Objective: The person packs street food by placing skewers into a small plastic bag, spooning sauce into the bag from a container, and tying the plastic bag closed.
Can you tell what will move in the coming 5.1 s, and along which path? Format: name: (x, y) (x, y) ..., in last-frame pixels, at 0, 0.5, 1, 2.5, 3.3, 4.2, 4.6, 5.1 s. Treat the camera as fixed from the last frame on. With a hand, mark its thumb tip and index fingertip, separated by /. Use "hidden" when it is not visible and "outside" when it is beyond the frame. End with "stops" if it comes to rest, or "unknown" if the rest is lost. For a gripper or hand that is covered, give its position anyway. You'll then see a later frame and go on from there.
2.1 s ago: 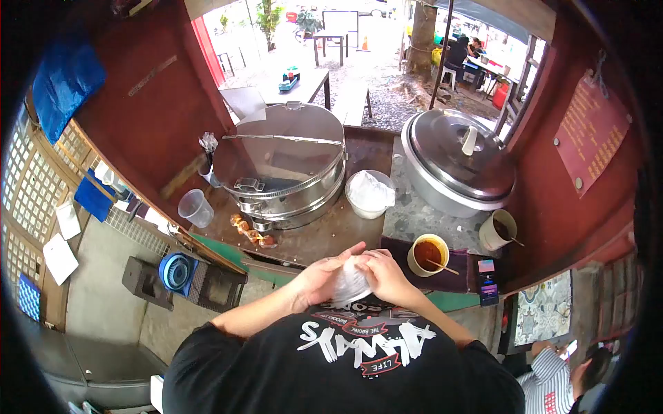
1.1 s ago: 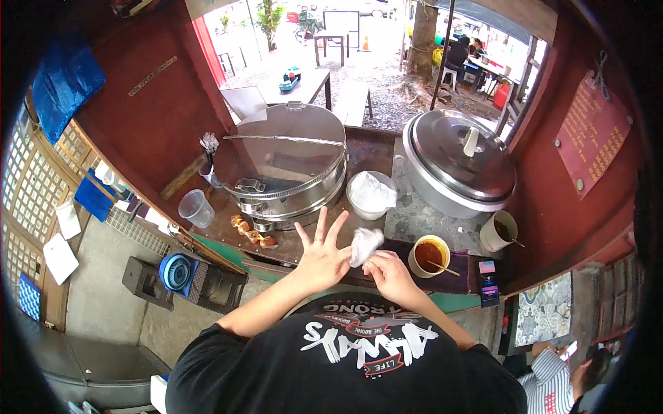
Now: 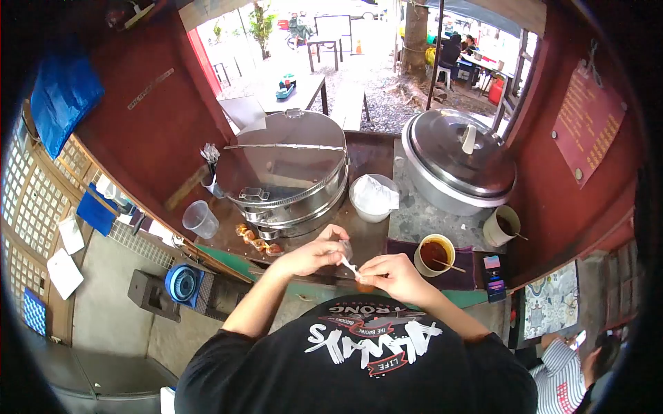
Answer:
small clear plastic sauce bag: (351, 267) (363, 261) (355, 275) (368, 281) (373, 276) (388, 255) (407, 257) (400, 258)
left hand: (343, 262)/(342, 262) (360, 261)/(358, 263) (363, 279)/(373, 250) (358, 284)/(360, 275) (366, 284)/(358, 282) (374, 270)/(378, 268) (382, 278)/(387, 275) (377, 278)/(381, 279)
right hand: (365, 279)/(358, 275) (368, 260)/(366, 254) (375, 312)/(356, 286) (371, 271)/(376, 259) (377, 272)/(376, 265) (385, 261)/(385, 256) (403, 253)/(400, 254) (383, 266)/(379, 272)

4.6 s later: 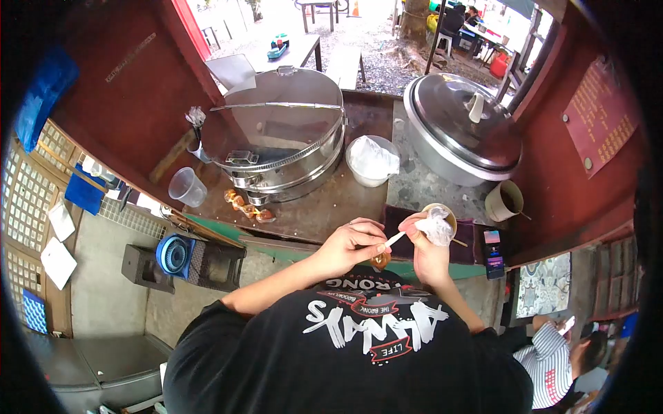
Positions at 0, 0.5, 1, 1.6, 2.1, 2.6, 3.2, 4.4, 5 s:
small clear plastic sauce bag: (412, 232) (405, 231) (409, 225) (403, 228) (391, 219) (307, 201) hidden (311, 205) (311, 205)
small clear plastic sauce bag: hidden hidden hidden hidden hidden hidden hidden (357, 244) (372, 245)
left hand: (383, 253)/(389, 249) (379, 253)/(382, 254) (377, 254)/(374, 251) (380, 256)/(375, 250) (367, 240)/(364, 232) (325, 207)/(325, 208) (368, 153)/(367, 149) (363, 243)/(353, 232) (355, 231)/(354, 228)
right hand: (408, 227)/(404, 226) (385, 240)/(381, 245) (388, 240)/(388, 247) (387, 240)/(383, 240) (391, 223)/(389, 223) (410, 239)/(408, 234) (430, 244)/(429, 239) (388, 244)/(389, 242) (405, 239)/(406, 239)

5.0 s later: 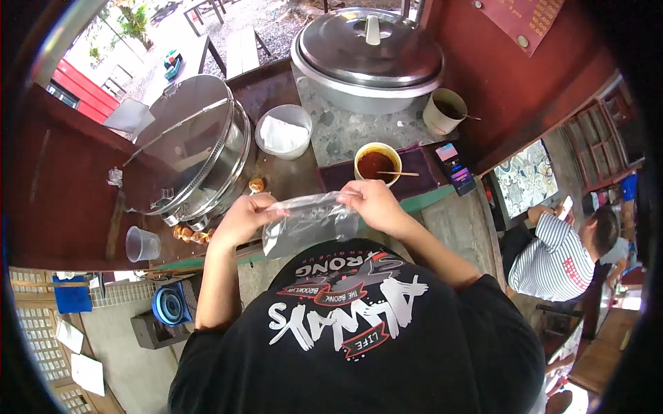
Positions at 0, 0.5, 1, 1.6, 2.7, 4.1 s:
small clear plastic sauce bag: (309, 221) (311, 228) (316, 214) (310, 219) (308, 218) (289, 201)
left hand: (284, 217)/(283, 214) (316, 219)/(315, 217) (301, 207)/(307, 206) (289, 201)/(301, 203) (287, 229)/(293, 202) (271, 210)/(273, 211)
right hand: (341, 200)/(344, 198) (310, 227)/(312, 196) (314, 207)/(320, 206) (303, 218)/(304, 214) (316, 210)/(321, 212) (328, 199)/(319, 202)

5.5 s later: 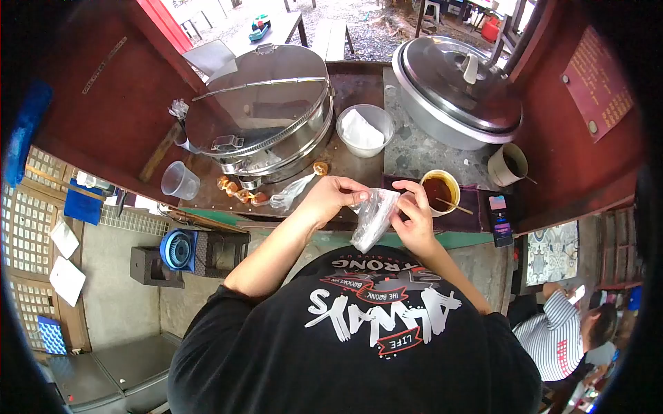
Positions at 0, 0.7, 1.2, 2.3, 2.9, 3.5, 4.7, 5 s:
small clear plastic sauce bag: (374, 216) (376, 209) (372, 208) (368, 205) (377, 202) (394, 199) (403, 205) (402, 205)
left hand: (367, 195)/(369, 192) (374, 203)/(378, 197) (381, 199)/(384, 196) (374, 191)/(383, 186) (380, 188)/(393, 187) (392, 183)/(401, 182) (399, 190)/(408, 187) (397, 191)/(407, 186)
right hand: (389, 210)/(390, 201) (374, 213)/(380, 187) (370, 220)/(371, 183) (384, 211)/(377, 199) (387, 213)/(386, 203) (461, 207)/(461, 203) (469, 203)/(463, 205) (473, 201)/(463, 205)

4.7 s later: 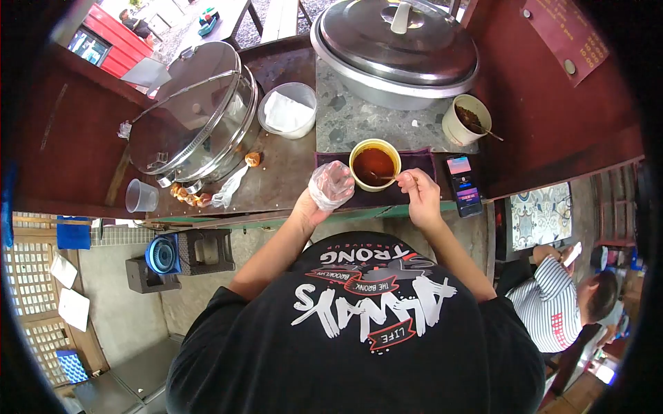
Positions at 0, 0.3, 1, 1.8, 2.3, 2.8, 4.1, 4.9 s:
long gold spoon: (392, 178) (391, 179) (390, 169) (394, 166) (365, 174) (355, 184) (386, 173) (390, 169)
right hand: (405, 174)/(400, 177) (412, 171)/(402, 177) (423, 166)/(410, 168) (427, 164)/(417, 166) (394, 169)/(383, 173) (372, 192)/(370, 188) (419, 170)/(407, 171) (426, 169)/(415, 169)

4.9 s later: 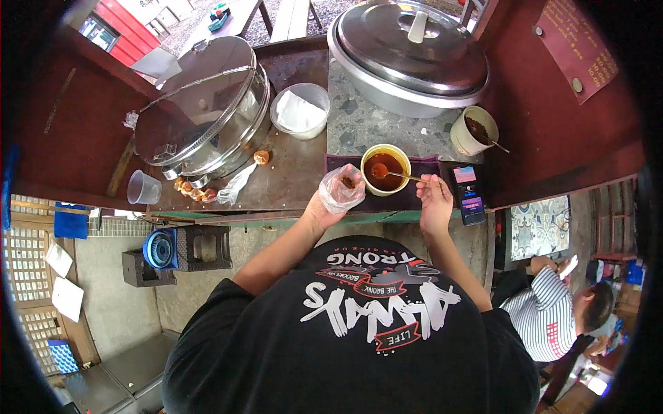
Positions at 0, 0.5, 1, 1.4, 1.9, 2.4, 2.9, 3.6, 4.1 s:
long gold spoon: (402, 175) (378, 179) (383, 177) (399, 170) (395, 177) (400, 175) (378, 177) (384, 174) (393, 175)
right hand: (435, 176)/(425, 176) (405, 182)/(396, 183) (416, 178)/(404, 178) (435, 174)/(424, 173) (429, 177)/(417, 177) (433, 177)/(422, 176) (411, 178)/(399, 179) (423, 173)/(410, 173) (421, 176)/(410, 177)

